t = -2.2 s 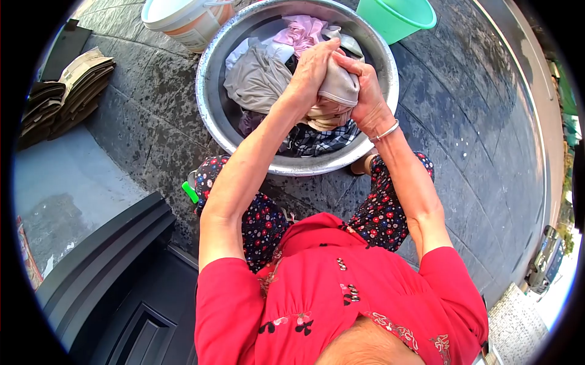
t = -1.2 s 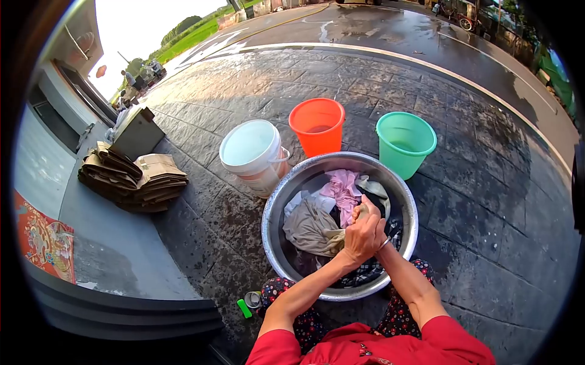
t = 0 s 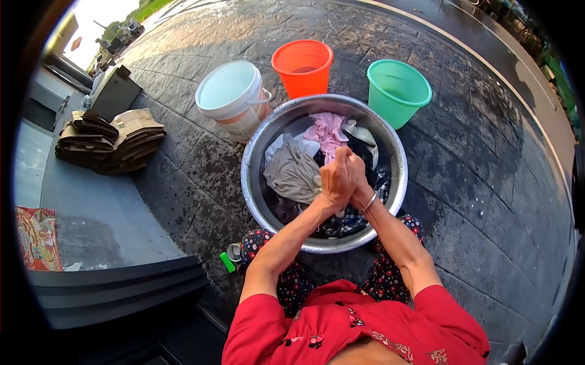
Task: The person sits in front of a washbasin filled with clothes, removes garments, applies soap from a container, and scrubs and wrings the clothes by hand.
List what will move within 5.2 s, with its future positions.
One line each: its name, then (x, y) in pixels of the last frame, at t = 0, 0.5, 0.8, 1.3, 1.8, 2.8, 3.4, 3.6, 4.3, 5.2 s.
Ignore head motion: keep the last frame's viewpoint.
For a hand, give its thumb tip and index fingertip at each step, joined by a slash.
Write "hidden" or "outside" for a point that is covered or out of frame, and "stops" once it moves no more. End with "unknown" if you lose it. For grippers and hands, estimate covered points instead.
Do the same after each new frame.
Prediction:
beige garment: (306, 178) (319, 184) (325, 177) (309, 183) (335, 206) (328, 201) (322, 200) (318, 199) (306, 207) (352, 205)
small white soap bar: hidden hidden (292, 164) (255, 162) (277, 183) hidden hidden hidden hidden hidden
left hand: (346, 156)/(345, 150) (321, 142)/(317, 140) (290, 132)/(302, 139) (257, 144)/(258, 144) (284, 165)/(285, 165) (350, 238)/(351, 234) (372, 240)/(372, 235) (368, 207)/(363, 199) (354, 197)/(346, 195) (385, 214)/(367, 210)
right hand: (341, 152)/(338, 158) (331, 159)/(332, 169) (358, 154)/(350, 166) (354, 202)/(350, 189) (360, 219)/(359, 197) (350, 208)/(342, 207) (352, 201)/(336, 202) (352, 203)/(337, 202) (359, 197)/(335, 196) (390, 213)/(365, 214)

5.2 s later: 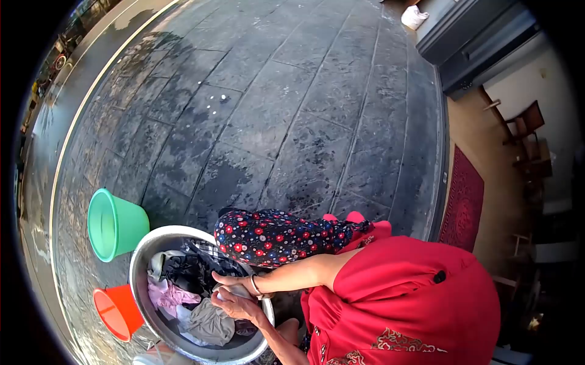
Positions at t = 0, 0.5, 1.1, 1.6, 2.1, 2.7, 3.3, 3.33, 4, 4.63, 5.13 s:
beige garment: (215, 319) (235, 326) (221, 325) (224, 330) (232, 312) (229, 320) (222, 331) (223, 332) (229, 319) (225, 324) (224, 325)
small white soap bar: hidden hidden hidden hidden (254, 312) hidden hidden hidden hidden (226, 311) hidden
left hand: (215, 278)/(217, 292) (220, 281)/(216, 288) (225, 284)/(222, 285) (233, 296)/(232, 300) (254, 310)/(243, 315) (253, 286)/(245, 288) (224, 293)/(224, 298) (220, 297)/(220, 302) (226, 302)/(231, 300) (227, 304)/(227, 304) (230, 295)/(236, 297)
right hand: (212, 276)/(219, 304) (221, 268)/(223, 296) (221, 268)/(224, 294) (219, 280)/(226, 306) (217, 286)/(214, 294) (214, 283)/(218, 304) (216, 288)/(221, 307) (215, 293)/(218, 309) (215, 295)/(222, 303) (213, 280)/(217, 290) (228, 293)/(237, 298)

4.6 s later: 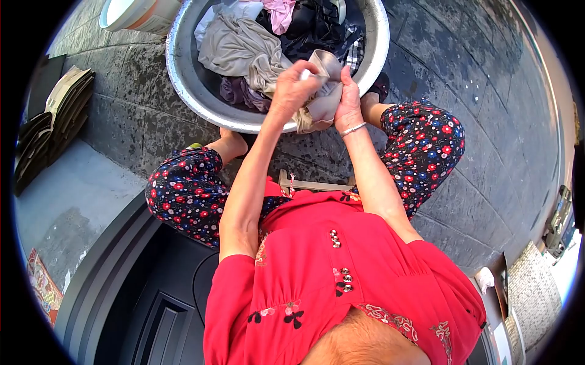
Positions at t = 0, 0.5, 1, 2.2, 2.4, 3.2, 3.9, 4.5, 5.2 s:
beige garment: (272, 68) (271, 67) (265, 70) (295, 85) (279, 79) (284, 92) (274, 82) (269, 85) (302, 81)
small white soap bar: (306, 75) hidden hidden hidden hidden (260, 84) (285, 97) (296, 122) (310, 152)
left hand: (321, 80)/(318, 79) (334, 86)/(324, 92) (332, 86)/(327, 94) (348, 136)/(345, 132) (360, 118)/(353, 110) (266, 61)/(267, 65) (299, 82)/(296, 78) (330, 98)/(336, 91) (313, 132)/(310, 134)
right hand: (350, 65)/(326, 63) (327, 80)/(320, 92) (320, 91)/(315, 97) (345, 66)/(320, 66) (338, 78)/(309, 74) (333, 74)/(315, 77) (343, 75)/(329, 80) (347, 68)/(344, 66) (395, 49)/(389, 48)

